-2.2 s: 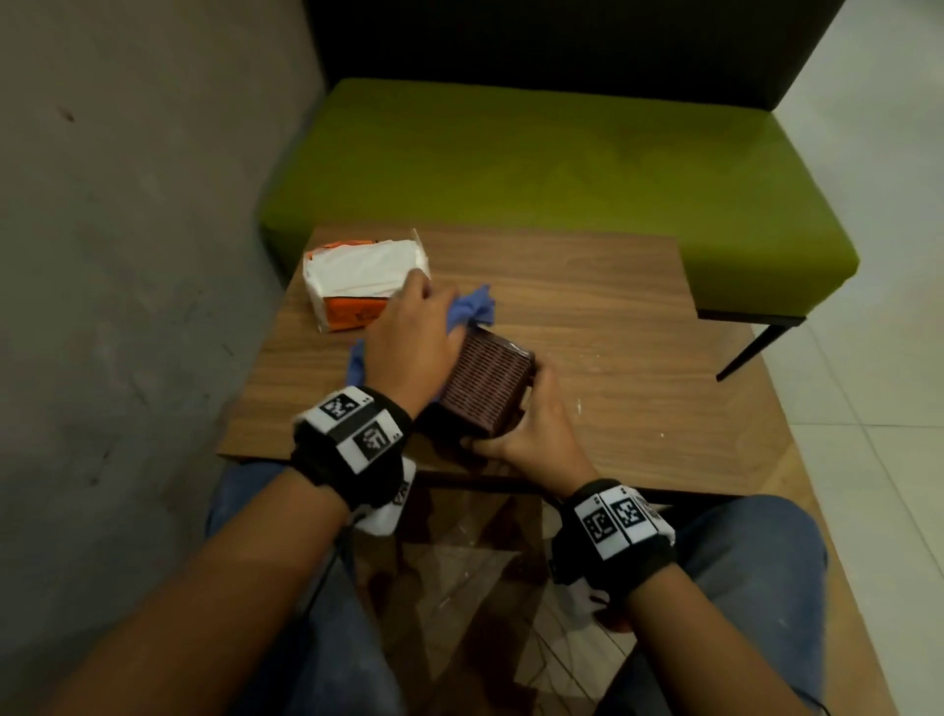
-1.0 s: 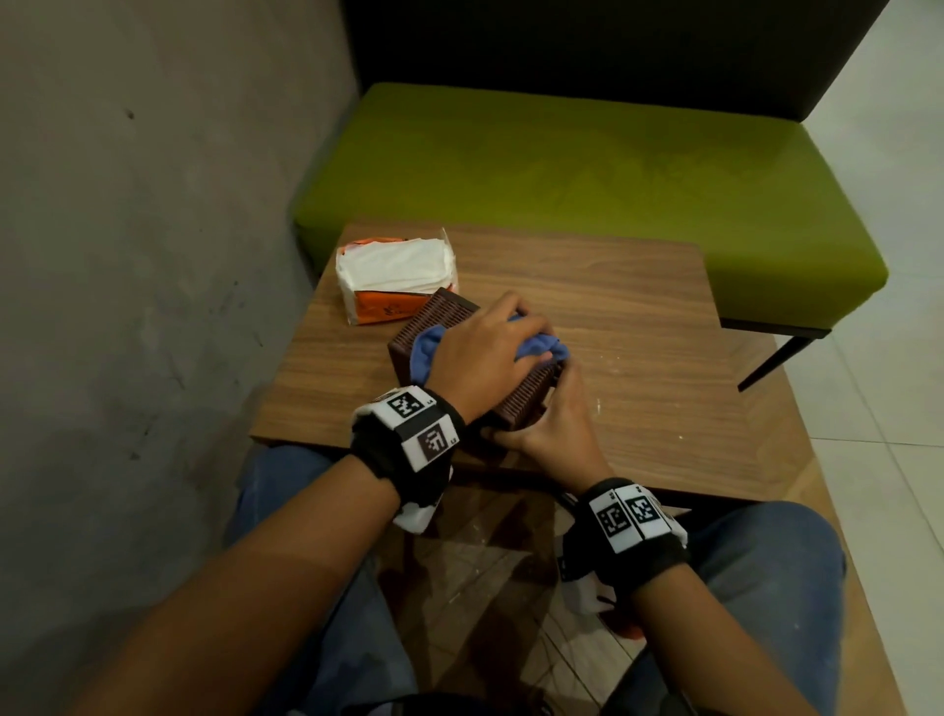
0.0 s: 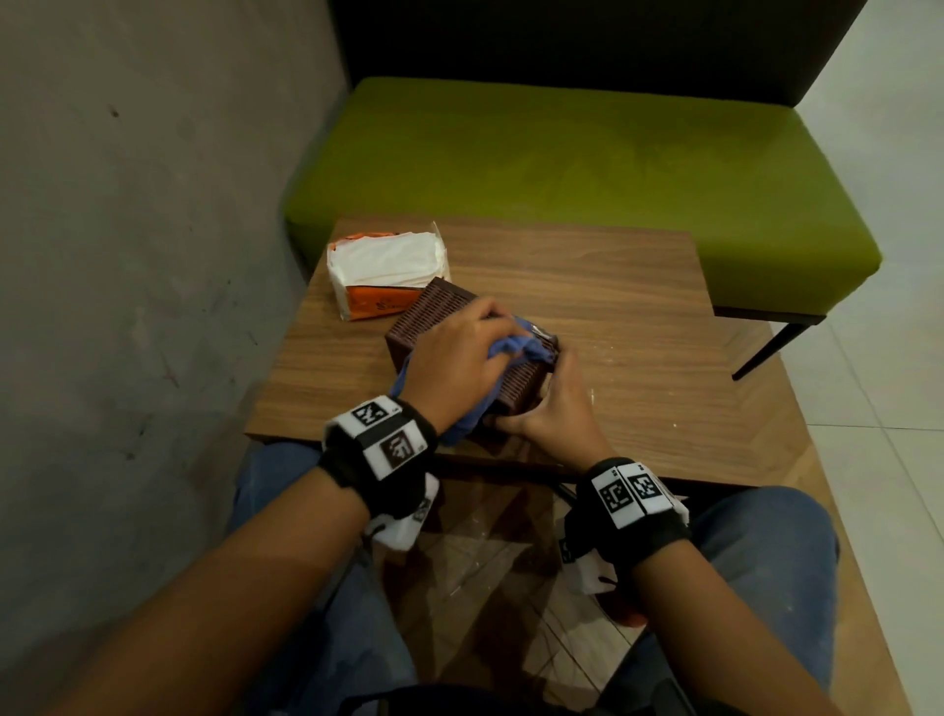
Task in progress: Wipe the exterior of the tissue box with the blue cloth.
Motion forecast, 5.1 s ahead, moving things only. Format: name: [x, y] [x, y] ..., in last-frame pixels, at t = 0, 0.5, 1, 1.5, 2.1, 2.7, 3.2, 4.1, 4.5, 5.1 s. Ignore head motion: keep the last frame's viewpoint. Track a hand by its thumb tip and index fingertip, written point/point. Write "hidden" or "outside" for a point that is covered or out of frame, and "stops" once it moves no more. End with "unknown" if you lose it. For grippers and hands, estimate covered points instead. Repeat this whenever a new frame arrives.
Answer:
brown woven tissue box: [472, 356] [470, 358] [467, 361] [469, 365] [468, 363] [467, 359] [461, 356] [478, 379] [488, 386] [465, 376]
blue cloth: [499, 359] [486, 360] [415, 354] [469, 323] [478, 341] [420, 312] [401, 352] [498, 345] [504, 363] [425, 327]
left hand: [520, 348]/[527, 338] [494, 371]/[509, 351] [431, 341]/[435, 325] [495, 316]/[493, 292] [467, 361]/[478, 323] [424, 290]/[423, 283] [400, 287]/[403, 271] [502, 360]/[532, 310] [550, 355]/[547, 335] [460, 290]/[450, 287]
right hand: [485, 418]/[533, 347] [485, 421]/[533, 344] [480, 424]/[530, 341] [475, 424]/[528, 349] [477, 426]/[528, 348] [481, 423]/[528, 340] [480, 423]/[536, 330] [462, 439]/[517, 327] [471, 437]/[536, 342] [458, 441]/[526, 340]

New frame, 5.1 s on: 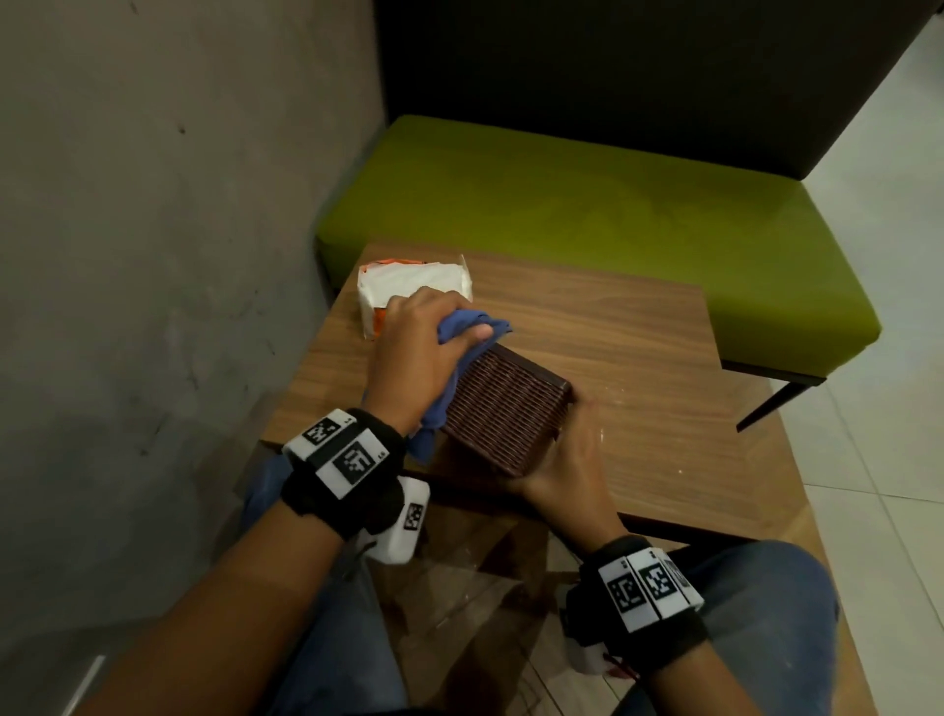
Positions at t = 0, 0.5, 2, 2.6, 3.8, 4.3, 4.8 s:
brown woven tissue box: [490, 404] [497, 406] [501, 403] [508, 404] [522, 387] [520, 389] [505, 413]
blue cloth: [457, 354] [438, 364] [545, 417] [503, 335] [499, 335] [415, 312] [577, 409]
left hand: [495, 323]/[484, 319] [462, 318]/[454, 329] [555, 435]/[539, 377] [510, 345]/[503, 320] [505, 336]/[490, 321] [422, 296]/[407, 294] [589, 425]/[590, 393]
right hand: [478, 467]/[551, 376] [480, 472]/[557, 384] [498, 439]/[543, 391] [491, 456]/[557, 377] [507, 445]/[600, 344] [504, 421]/[585, 295] [506, 467]/[545, 402]

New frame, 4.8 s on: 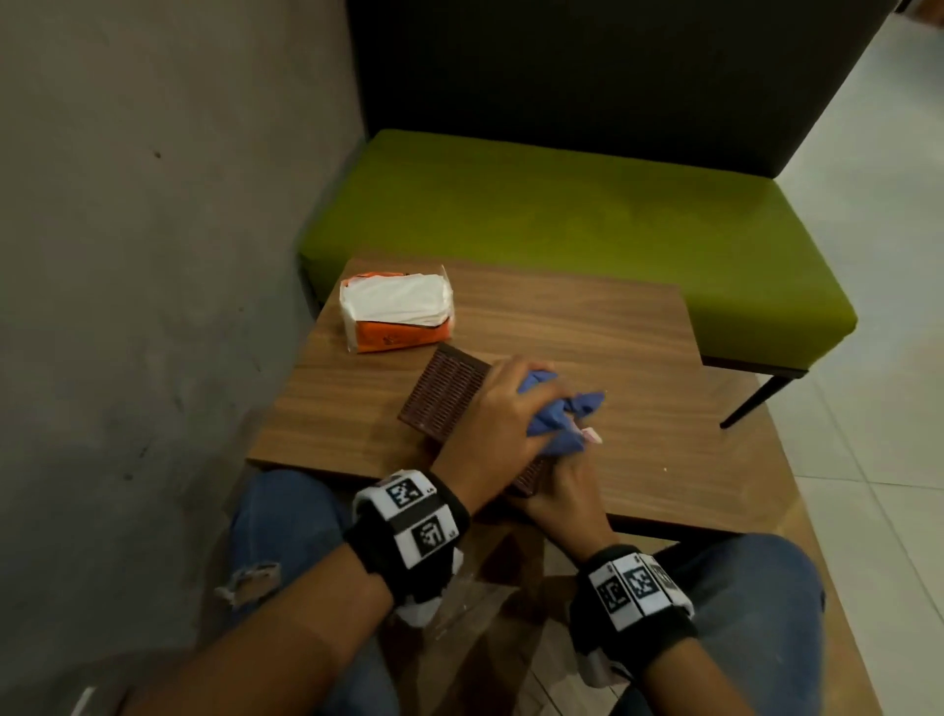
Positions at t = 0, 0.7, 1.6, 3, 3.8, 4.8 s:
brown woven tissue box: [487, 419] [484, 410] [486, 407] [497, 400] [489, 389] [483, 406]
blue cloth: [555, 412] [526, 381] [552, 396] [471, 402] [410, 393] [453, 338]
left hand: [567, 427]/[567, 395] [533, 384]/[535, 367] [552, 407]/[557, 386] [478, 409]/[482, 386] [439, 396]/[413, 378] [468, 330]/[452, 311]
right hand: [490, 473]/[526, 406] [486, 461]/[549, 393] [485, 464]/[547, 391] [493, 467]/[562, 392] [459, 443]/[508, 345] [477, 461]/[540, 375]

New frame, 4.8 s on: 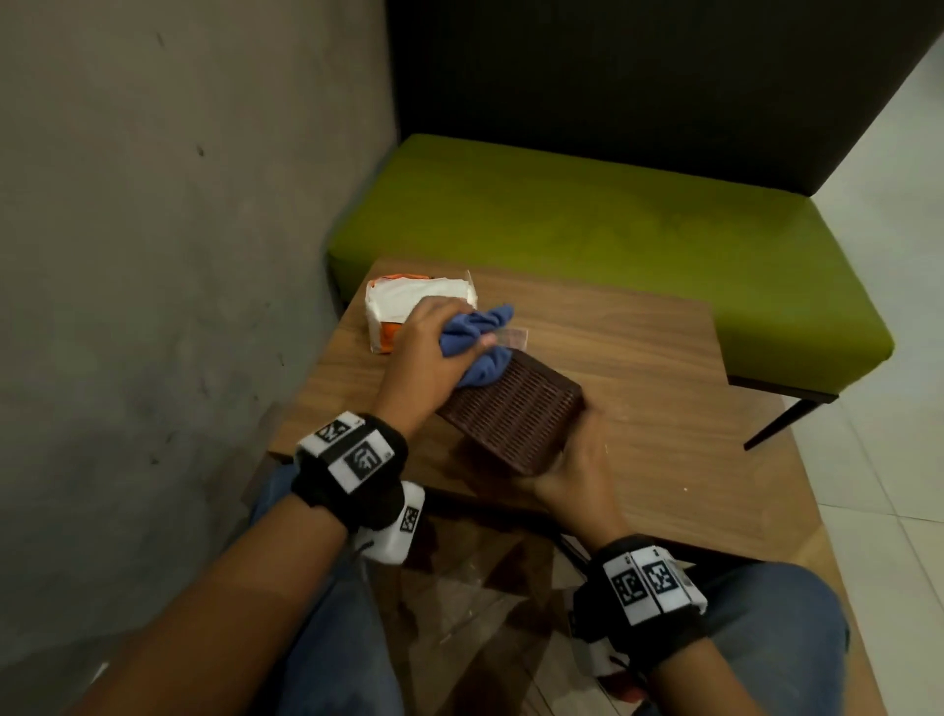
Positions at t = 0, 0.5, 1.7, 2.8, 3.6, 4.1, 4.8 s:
brown woven tissue box: [504, 413] [505, 410] [534, 403] [554, 403] [535, 363] [538, 392] [543, 437]
blue cloth: [478, 344] [494, 345] [441, 375] [454, 389] [466, 463] [468, 438] [470, 397]
left hand: [494, 337]/[479, 317] [509, 338]/[492, 317] [458, 342]/[457, 349] [458, 366]/[454, 364] [466, 371]/[481, 390] unknown
right hand: [496, 469]/[563, 386] [496, 471]/[564, 390] [510, 473]/[577, 397] [576, 466]/[564, 400] [549, 422]/[573, 386] unknown

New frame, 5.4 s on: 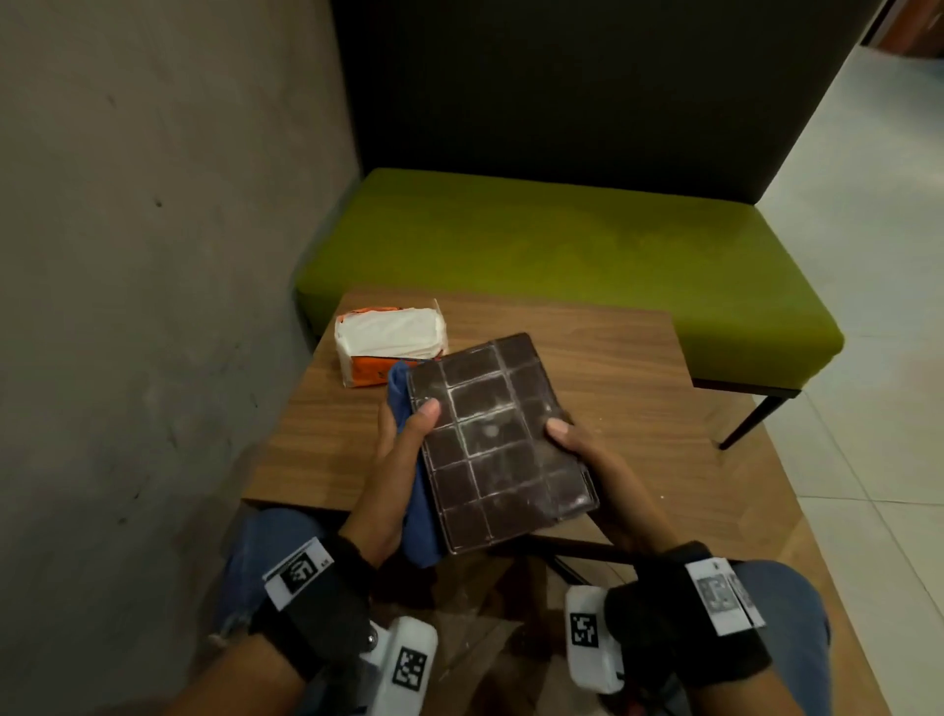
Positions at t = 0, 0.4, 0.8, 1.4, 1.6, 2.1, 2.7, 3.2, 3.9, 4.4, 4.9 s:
brown woven tissue box: [499, 443] [500, 400] [543, 403] [535, 420] [540, 417] [536, 420] [540, 428] [511, 378] [566, 412] [565, 420] [555, 422]
blue cloth: [415, 480] [471, 488] [416, 422] [472, 432] [476, 457] [458, 436] [416, 424] [471, 520] [432, 428] [503, 451] [457, 439]
left hand: [439, 402]/[416, 362] [438, 394]/[443, 387] [416, 393]/[390, 350] [477, 450]/[483, 412] [473, 469]/[476, 445] [465, 455]/[469, 420] [433, 426]/[427, 419] [465, 422]/[490, 419] [449, 457]/[437, 373] [539, 491]/[514, 411] [473, 446]/[472, 429]
right hand: [544, 422]/[531, 398] [511, 456]/[591, 403] [591, 426]/[649, 371] [579, 432]/[625, 376] [587, 432]/[631, 376] [580, 438]/[633, 383] [603, 444]/[635, 384] [599, 398]/[644, 361] [568, 441]/[646, 402] [551, 428]/[646, 388] [542, 434]/[641, 390]

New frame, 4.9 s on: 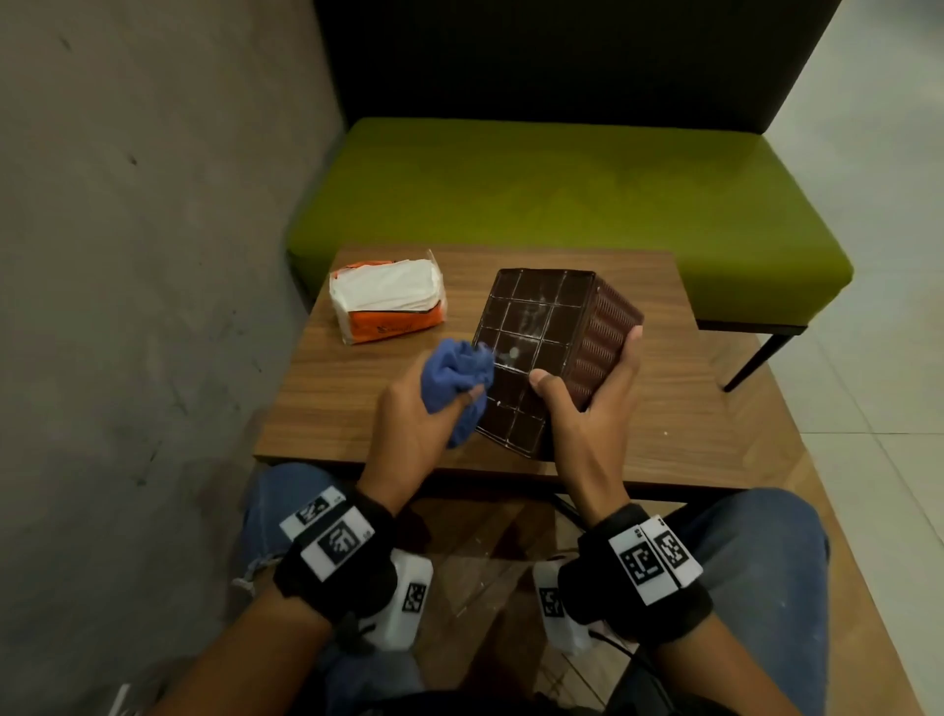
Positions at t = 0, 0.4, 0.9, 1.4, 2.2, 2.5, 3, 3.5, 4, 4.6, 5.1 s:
brown woven tissue box: [555, 359] [547, 360] [556, 364] [552, 366] [551, 367] [552, 373] [531, 387] [527, 349] [541, 367] [534, 383] [544, 388]
blue cloth: [457, 382] [443, 376] [471, 418] [460, 383] [454, 368] [468, 376] [427, 448] [464, 452] [476, 327] [474, 380] [479, 351]
left hand: [474, 389]/[471, 372] [466, 379]/[452, 358] [485, 423]/[484, 402] [478, 376]/[468, 363] [466, 359]/[459, 336] [485, 371]/[476, 350] [472, 376]/[479, 379] [481, 378]/[489, 394] [506, 335]/[458, 271] [498, 379]/[488, 335] [500, 345]/[489, 308]
right hand: [541, 369]/[642, 322] [534, 372]/[636, 326] [542, 374]/[644, 324] [545, 376]/[636, 322] [557, 373]/[634, 322] [555, 380]/[628, 331] [567, 367]/[555, 325] [551, 389]/[595, 351] [548, 380]/[589, 363] [554, 398]/[590, 361] [575, 397]/[592, 368]

